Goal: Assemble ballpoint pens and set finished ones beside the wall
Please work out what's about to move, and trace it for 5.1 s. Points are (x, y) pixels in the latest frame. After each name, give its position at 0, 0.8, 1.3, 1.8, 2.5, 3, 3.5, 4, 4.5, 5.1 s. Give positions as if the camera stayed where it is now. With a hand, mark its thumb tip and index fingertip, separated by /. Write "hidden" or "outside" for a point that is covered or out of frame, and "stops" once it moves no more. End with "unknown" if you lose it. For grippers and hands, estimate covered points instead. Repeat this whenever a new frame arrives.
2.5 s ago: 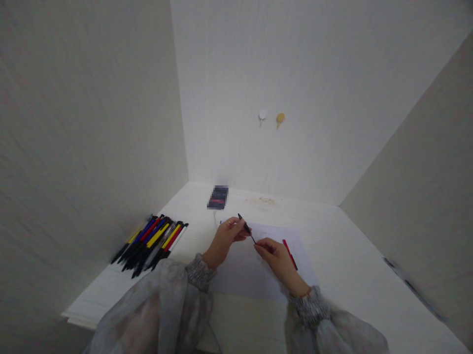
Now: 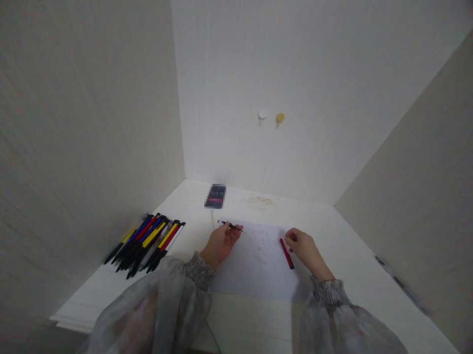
red pen barrel: (287, 254) (285, 245) (261, 250) (260, 243) (263, 249) (265, 239) (261, 241) stops
black pen grip with tip: (231, 226) (236, 232) (235, 232) (238, 237) (232, 232) (231, 229) (233, 229) (233, 230) (225, 220) (233, 224)
thin ink refill: (242, 231) (247, 242) (247, 248) (248, 257) (244, 245) (245, 242) (246, 245) (246, 244) (239, 226) hidden
left hand: (231, 223)/(232, 224) (241, 229)/(238, 229) (244, 229)/(244, 234) (253, 239)/(252, 242) (246, 232)/(244, 234) (245, 228)/(244, 230) (249, 230)/(247, 232) (249, 231)/(246, 232) (227, 213)/(231, 218) (234, 216)/(241, 223)
right hand: (287, 238)/(285, 240) (282, 238)/(282, 244) (261, 249)/(260, 251) (254, 245)/(251, 241) (267, 249)/(263, 245) (264, 240)/(261, 238) (261, 243)/(259, 242) (259, 243)/(257, 242) stops

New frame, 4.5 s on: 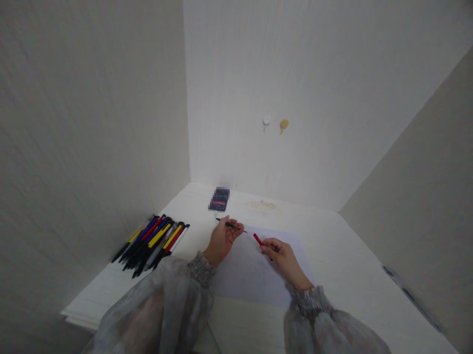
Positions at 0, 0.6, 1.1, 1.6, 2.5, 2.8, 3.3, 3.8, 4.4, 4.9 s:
black pen grip with tip: (228, 223) (235, 227) (239, 232) (240, 234) (237, 231) (236, 231) (237, 232) (238, 233) stops
left hand: (230, 217)/(233, 222) (237, 220)/(243, 227) (244, 227)/(252, 230) (249, 232)/(255, 234) (243, 227)/(247, 230) (243, 228)/(246, 230) (245, 229)/(251, 228) (246, 229)/(252, 225) (246, 230)/(250, 220) (248, 231)/(253, 220)
right hand: (262, 247)/(261, 247) (259, 249)/(258, 249) (258, 247)/(253, 247) (261, 244)/(259, 242) (264, 243)/(264, 242) (261, 245)/(262, 239) (265, 242)/(264, 247) (268, 239)/(265, 249) (266, 241)/(266, 238) (269, 239)/(267, 241)

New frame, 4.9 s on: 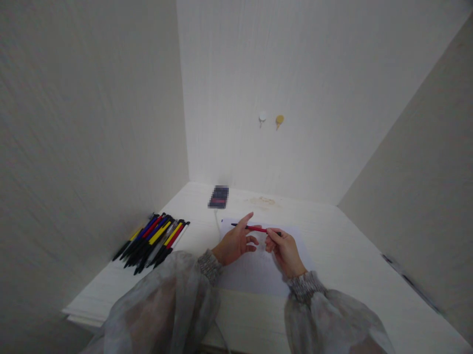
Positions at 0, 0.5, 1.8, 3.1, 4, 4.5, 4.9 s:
red pen barrel: (266, 231) (268, 228) (266, 231) (304, 239) (300, 232) (286, 235) (285, 236)
black pen grip with tip: (242, 226) (245, 221) (244, 223) (285, 252) (281, 229) (265, 237) (267, 240)
left hand: (249, 222)/(253, 213) (242, 218)/(243, 220) (243, 220)/(242, 220) (240, 226)/(238, 223) stops
right hand: (270, 229)/(268, 232) (272, 228)/(272, 231) (274, 228)/(278, 241) (314, 226)/(310, 228) (310, 219)/(299, 226) (275, 229)/(276, 238) (275, 232)/(276, 241)

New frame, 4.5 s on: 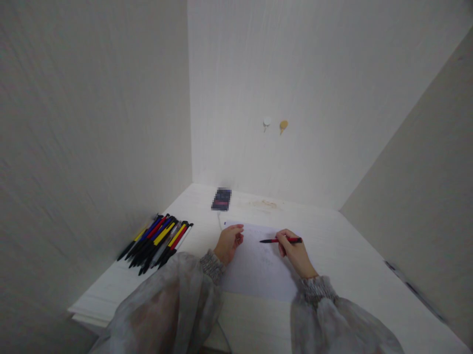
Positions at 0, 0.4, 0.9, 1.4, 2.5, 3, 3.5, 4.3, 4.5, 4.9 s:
red pen barrel: (289, 240) (288, 241) (291, 241) (300, 236) (300, 237) (358, 264) (377, 278) (408, 282) (414, 283) (410, 279)
black pen grip with tip: (268, 241) (270, 244) (276, 248) (275, 238) (302, 256) (393, 296) hidden hidden hidden hidden
right hand: (278, 233)/(279, 243) (278, 237)/(279, 245) (282, 236)/(282, 244) (300, 223)/(290, 227) (293, 230)/(291, 233) (355, 266)/(349, 263) (379, 284)/(378, 286) (424, 300)/(418, 300) (427, 300)/(423, 301) (388, 276)/(387, 277)

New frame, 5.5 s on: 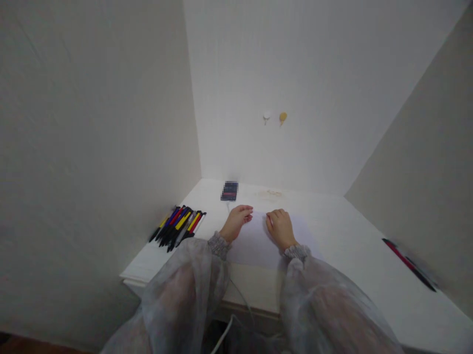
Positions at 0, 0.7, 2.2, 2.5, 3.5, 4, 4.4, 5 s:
red pen barrel: hidden hidden (225, 211) (258, 228) (270, 214) (268, 216) stops
black pen grip with tip: hidden hidden (212, 233) (241, 241) (252, 209) stops
left hand: (251, 211)/(253, 209) (192, 224)/(186, 224) (229, 213)/(224, 218) (264, 227)/(259, 229) (247, 207)/(247, 206) stops
right hand: (268, 217)/(266, 216) (267, 222)/(266, 221) (263, 221)/(260, 225) (266, 215)/(261, 220) (273, 219)/(269, 217) stops

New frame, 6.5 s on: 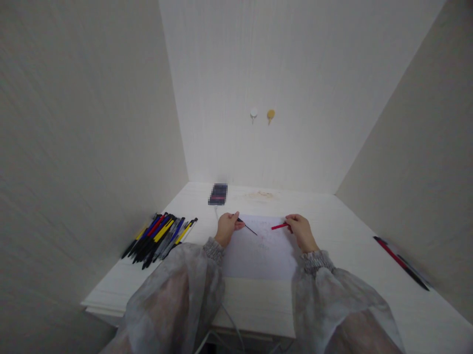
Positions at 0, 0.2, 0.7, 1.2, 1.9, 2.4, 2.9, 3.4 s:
black pen grip with tip: (238, 219) (238, 219) (239, 220) (240, 220) (239, 214) (241, 232) (240, 232) hidden
thin ink refill: (251, 229) (250, 229) (252, 231) (253, 234) (260, 234) (261, 234) (256, 239) (264, 237)
left hand: (240, 211)/(237, 218) (241, 212)/(238, 218) (245, 217)/(242, 222) (247, 217)/(244, 221) (243, 211)/(239, 214) (249, 222)/(244, 223) (250, 219)/(247, 226) (250, 233)/(248, 235)
right hand: (286, 220)/(286, 218) (286, 218)/(284, 215) (289, 213)/(288, 213) (288, 231)/(288, 234) (265, 237)/(264, 241) (261, 234)/(263, 241) (258, 239)/(259, 246) (268, 233)/(270, 237)

